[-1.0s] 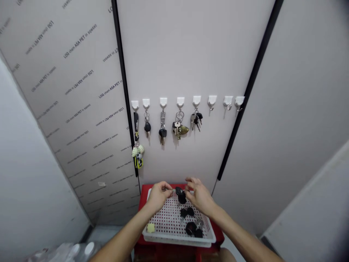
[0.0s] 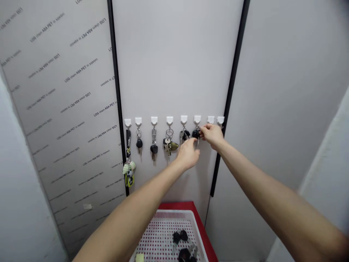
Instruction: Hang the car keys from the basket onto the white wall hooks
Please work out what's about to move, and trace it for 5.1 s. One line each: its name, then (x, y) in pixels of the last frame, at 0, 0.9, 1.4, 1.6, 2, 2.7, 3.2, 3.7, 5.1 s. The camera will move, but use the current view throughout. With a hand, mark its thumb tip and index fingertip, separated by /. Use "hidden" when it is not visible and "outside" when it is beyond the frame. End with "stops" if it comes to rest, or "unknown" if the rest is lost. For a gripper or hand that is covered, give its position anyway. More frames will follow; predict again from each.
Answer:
small pair of black keys: (180, 237) (177, 237) (176, 216) (190, 177) (211, 132) (210, 135) stops
large black car keys: (187, 255) (187, 255) (187, 255) (187, 255) (187, 255) (187, 255) (183, 252) (184, 234) (219, 138)
left hand: (198, 151)/(198, 141) (172, 247)/(175, 238) (182, 223)/(183, 212) (188, 185)/(189, 180) (212, 145)/(208, 133) (179, 220)/(182, 214) (178, 255)/(183, 246) (184, 224)/(183, 229) (175, 205)/(175, 198)
right hand: (200, 128)/(200, 130) (183, 235)/(182, 234) (179, 211)/(179, 217) (192, 173)/(193, 177) (214, 127)/(215, 131) (196, 208)/(191, 207) (188, 254)/(187, 249) (189, 225)/(183, 230) (208, 168)/(203, 166)

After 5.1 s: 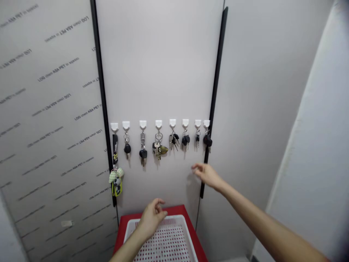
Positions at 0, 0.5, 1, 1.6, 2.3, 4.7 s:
black keys with silver clip: (143, 151) (143, 151) (143, 151) (143, 151) (143, 150) (150, 125)
splayed black and silver keys: (174, 140) (174, 140) (174, 140) (174, 140) (174, 140) (173, 132)
large black car keys: (207, 140) (207, 140) (207, 140) (207, 140) (207, 140) (179, 152)
left hand: (165, 211)/(165, 203) (142, 159)/(121, 136) (151, 165)/(133, 140) (167, 162)/(146, 136) (145, 156)/(137, 145) (162, 121)/(161, 122)
right hand: (196, 170)/(192, 168) (176, 159)/(190, 135) (178, 160)/(187, 138) (169, 159)/(181, 131) (206, 144)/(210, 142) (175, 133)/(174, 139)

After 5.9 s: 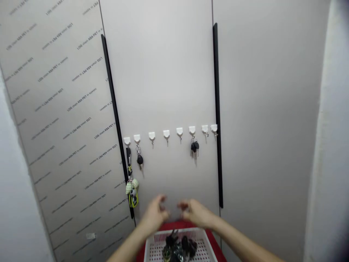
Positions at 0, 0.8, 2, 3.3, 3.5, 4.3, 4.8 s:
black strap keychain with green charms: (131, 182) (131, 182) (129, 177) (150, 259) outside stops
single black-headed key on ring: (140, 159) (133, 136) hidden hidden hidden hidden hidden
bunch of black-headed keys: (195, 147) (189, 127) hidden hidden hidden hidden hidden
left hand: (165, 213)/(164, 198) (129, 135)/(129, 133) (126, 156)/(128, 159) outside (147, 232)/(146, 249) (149, 174)/(156, 198) (149, 230)/(149, 240)
right hand: (185, 211)/(179, 205) (188, 125)/(188, 123) (183, 247)/(180, 247) (186, 258)/(186, 260) (177, 219)/(186, 236) (173, 168)/(174, 192) (159, 224)/(166, 246)

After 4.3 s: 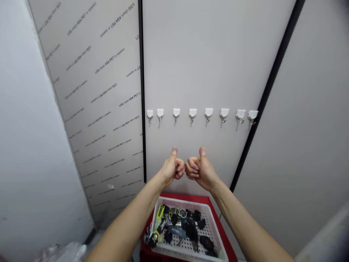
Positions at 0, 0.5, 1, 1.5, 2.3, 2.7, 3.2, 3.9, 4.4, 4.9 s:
black strap keychain with green charms: (157, 227) (157, 227) (160, 224) (161, 225) (166, 210) (159, 193) (146, 155) (149, 158) (149, 158) (149, 155)
left hand: (173, 148)/(178, 170) (165, 195)/(164, 202) (161, 236)/(163, 229) (160, 239)/(164, 232) (167, 204)/(163, 206) (162, 167)/(157, 169) (148, 135)/(145, 135) (151, 134)/(148, 133) (151, 135)/(149, 135) (149, 171)/(151, 164)
right hand: (200, 147)/(198, 169) (174, 192)/(178, 210) (165, 232)/(161, 225) (167, 225)/(170, 227) (167, 196)/(168, 189) (160, 151)/(160, 152) (145, 124)/(146, 125) (153, 123)/(151, 125) (147, 126)/(150, 130) (171, 200)/(169, 201)

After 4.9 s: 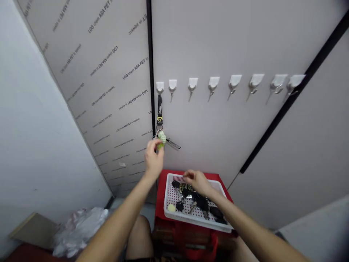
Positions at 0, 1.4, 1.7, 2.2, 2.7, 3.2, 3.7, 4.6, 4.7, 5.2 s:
black keys with silver clip: hidden hidden hidden hidden hidden hidden (202, 202) (190, 185) (194, 184) (194, 186)
key bunch with brass-colored fob: (187, 190) (195, 187) (196, 189) (185, 157) (170, 107) (170, 114) stops
left hand: (162, 149)/(164, 142) (193, 185)/(195, 180) (194, 184)/(198, 180) (186, 143)/(188, 143) (168, 93)/(169, 91) (181, 151)/(185, 148) (199, 206)/(201, 202) (190, 182)/(188, 182) (195, 186)/(190, 181) (192, 176)/(195, 175)
right hand: (185, 177)/(182, 177) (197, 180)/(197, 177) (196, 178)/(196, 174) (190, 145)/(191, 148) (175, 92)/(174, 95) (190, 149)/(187, 149) (207, 205)/(201, 198) (199, 186)/(199, 190) (201, 183)/(201, 187) (206, 181)/(204, 182)

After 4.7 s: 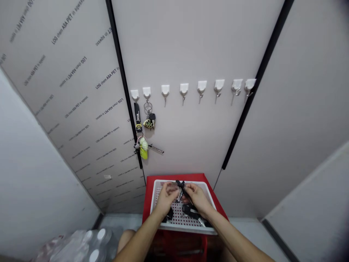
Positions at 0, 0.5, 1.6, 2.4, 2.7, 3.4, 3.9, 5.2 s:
black keys with silver clip: (181, 188) (179, 190) (168, 122) stops
bunch of black-headed keys: hidden hidden hidden (188, 206) (189, 204) (180, 190) (183, 129) (183, 110)
left hand: (178, 190)/(174, 186) (173, 181)/(176, 179) (163, 121)/(166, 113) (184, 211)/(184, 205) (184, 205)/(185, 205) (182, 181)/(184, 185) (186, 129)/(180, 124) (187, 207)/(188, 194)
right hand: (183, 187)/(184, 190) (188, 184)/(185, 185) (168, 110)/(165, 113) (197, 205)/(195, 204) (193, 202)/(187, 197) (185, 186)/(183, 188) (186, 120)/(187, 124) (198, 204)/(193, 202)

